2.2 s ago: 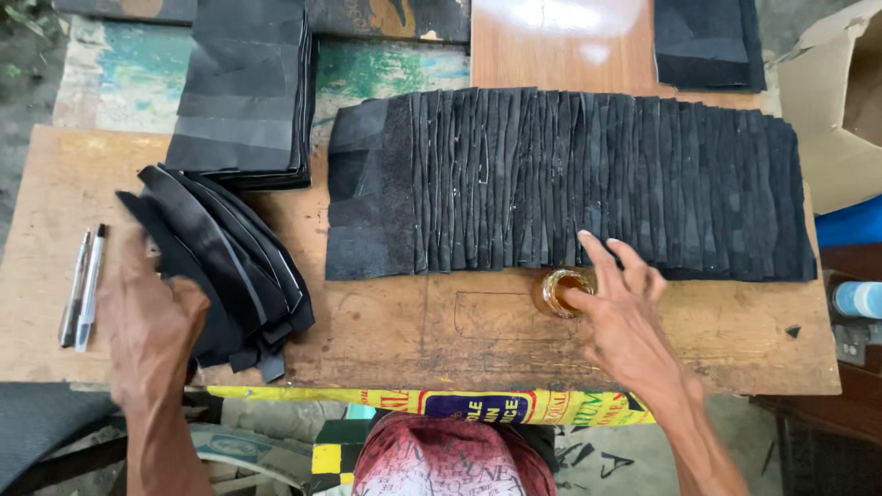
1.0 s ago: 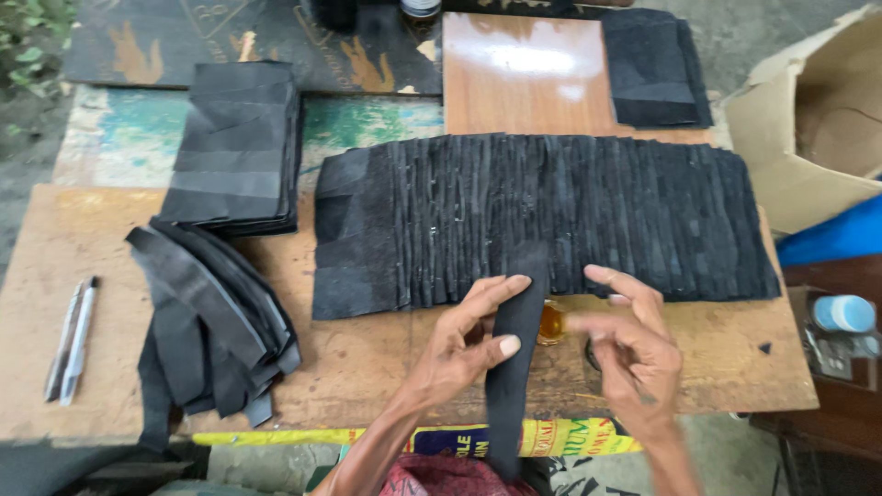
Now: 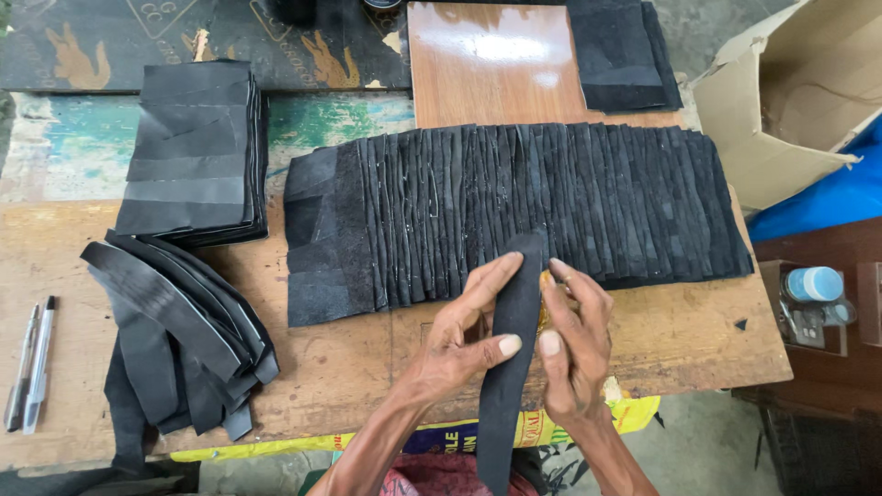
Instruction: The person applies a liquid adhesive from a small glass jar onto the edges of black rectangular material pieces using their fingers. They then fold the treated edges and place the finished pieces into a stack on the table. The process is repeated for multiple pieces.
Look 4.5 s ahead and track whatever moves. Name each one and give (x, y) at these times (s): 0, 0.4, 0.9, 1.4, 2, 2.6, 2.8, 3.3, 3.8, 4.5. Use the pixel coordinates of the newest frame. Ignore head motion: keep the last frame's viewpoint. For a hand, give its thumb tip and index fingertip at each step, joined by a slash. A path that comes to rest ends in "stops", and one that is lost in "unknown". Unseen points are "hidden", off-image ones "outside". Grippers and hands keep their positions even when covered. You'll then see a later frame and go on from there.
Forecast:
narrow black leather strip: (509, 358) (509, 349) (509, 364) (488, 332) (466, 299) (510, 300) (504, 288) (506, 280) (498, 264) (496, 259)
left hand: (521, 349)/(517, 260) (522, 337)/(506, 243) (521, 357)/(529, 266) (506, 312)/(491, 224) (481, 312)/(479, 264) (523, 351)/(516, 259) (519, 339)/(511, 248) (519, 325)/(513, 248) (517, 325)/(503, 230) (518, 318)/(488, 218)
right hand: (551, 335)/(545, 286) (543, 363)/(539, 321) (562, 328)/(559, 278) (531, 374)/(522, 325) (550, 344)/(545, 328) (546, 322)/(544, 276) (542, 345)/(534, 301) (560, 355)/(556, 299) (541, 364)/(538, 310) (520, 357)/(531, 313)

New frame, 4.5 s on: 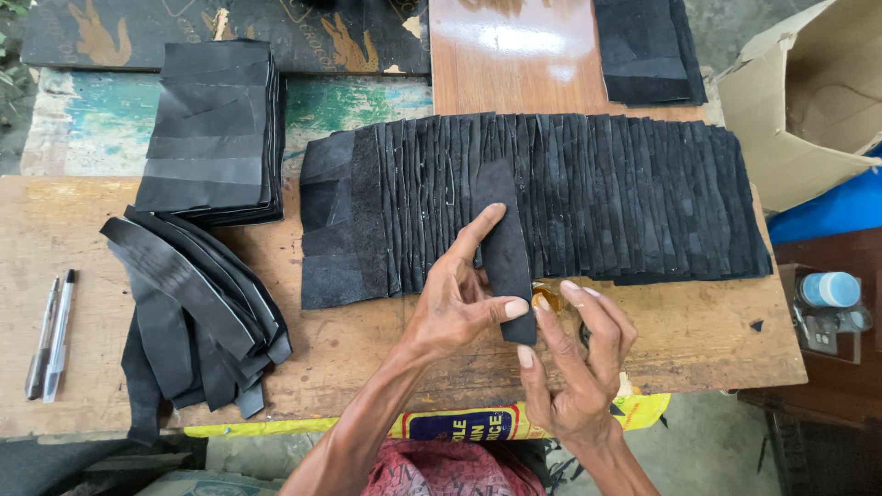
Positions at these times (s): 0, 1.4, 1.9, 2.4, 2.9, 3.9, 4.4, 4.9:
narrow black leather strip: (506, 248) (531, 300) (561, 313) (691, 10) (691, 30) (674, 26) (661, 24) (661, 24)
rectangular black patchwork leather piece: (207, 124) (207, 124) (207, 124) (207, 124) (207, 124) (225, 111) (291, 130) (353, 232)
left hand: (527, 308)/(498, 207) (526, 317)/(527, 259) (510, 345)/(560, 282) (677, 35)/outside (671, 58)/(679, 12) (198, 150)/(176, 142) (216, 196)/(223, 108) (324, 277)/(336, 248)
right hand: (527, 348)/(540, 303) (564, 313)/(552, 262) (634, 271)/(627, 232) (696, 261)/(728, 232) (629, 291)/(635, 283) (571, 319)/(544, 297) (578, 318)/(544, 294) (582, 328)/(546, 302)

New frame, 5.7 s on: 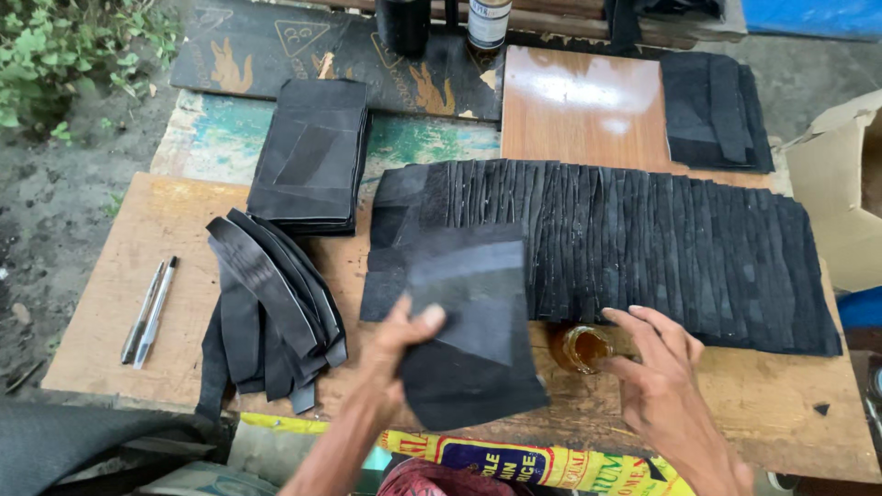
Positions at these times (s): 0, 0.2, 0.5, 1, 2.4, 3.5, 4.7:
rectangular black patchwork leather piece: (469, 325) (526, 346) (552, 383) (548, 381) (544, 366) (524, 354) (533, 330)
left hand: (436, 313)/(440, 281) (508, 348)/(517, 315) (548, 385)/(554, 356) (547, 375)/(548, 344) (545, 359)/(543, 329) (524, 372)/(521, 334) (533, 354)/(528, 310)
right hand: (635, 387)/(605, 367) (676, 369)/(663, 336) (649, 341)/(658, 298) (648, 363)/(647, 319) (636, 382)/(639, 328) (629, 357)/(632, 312) (638, 386)/(624, 331)

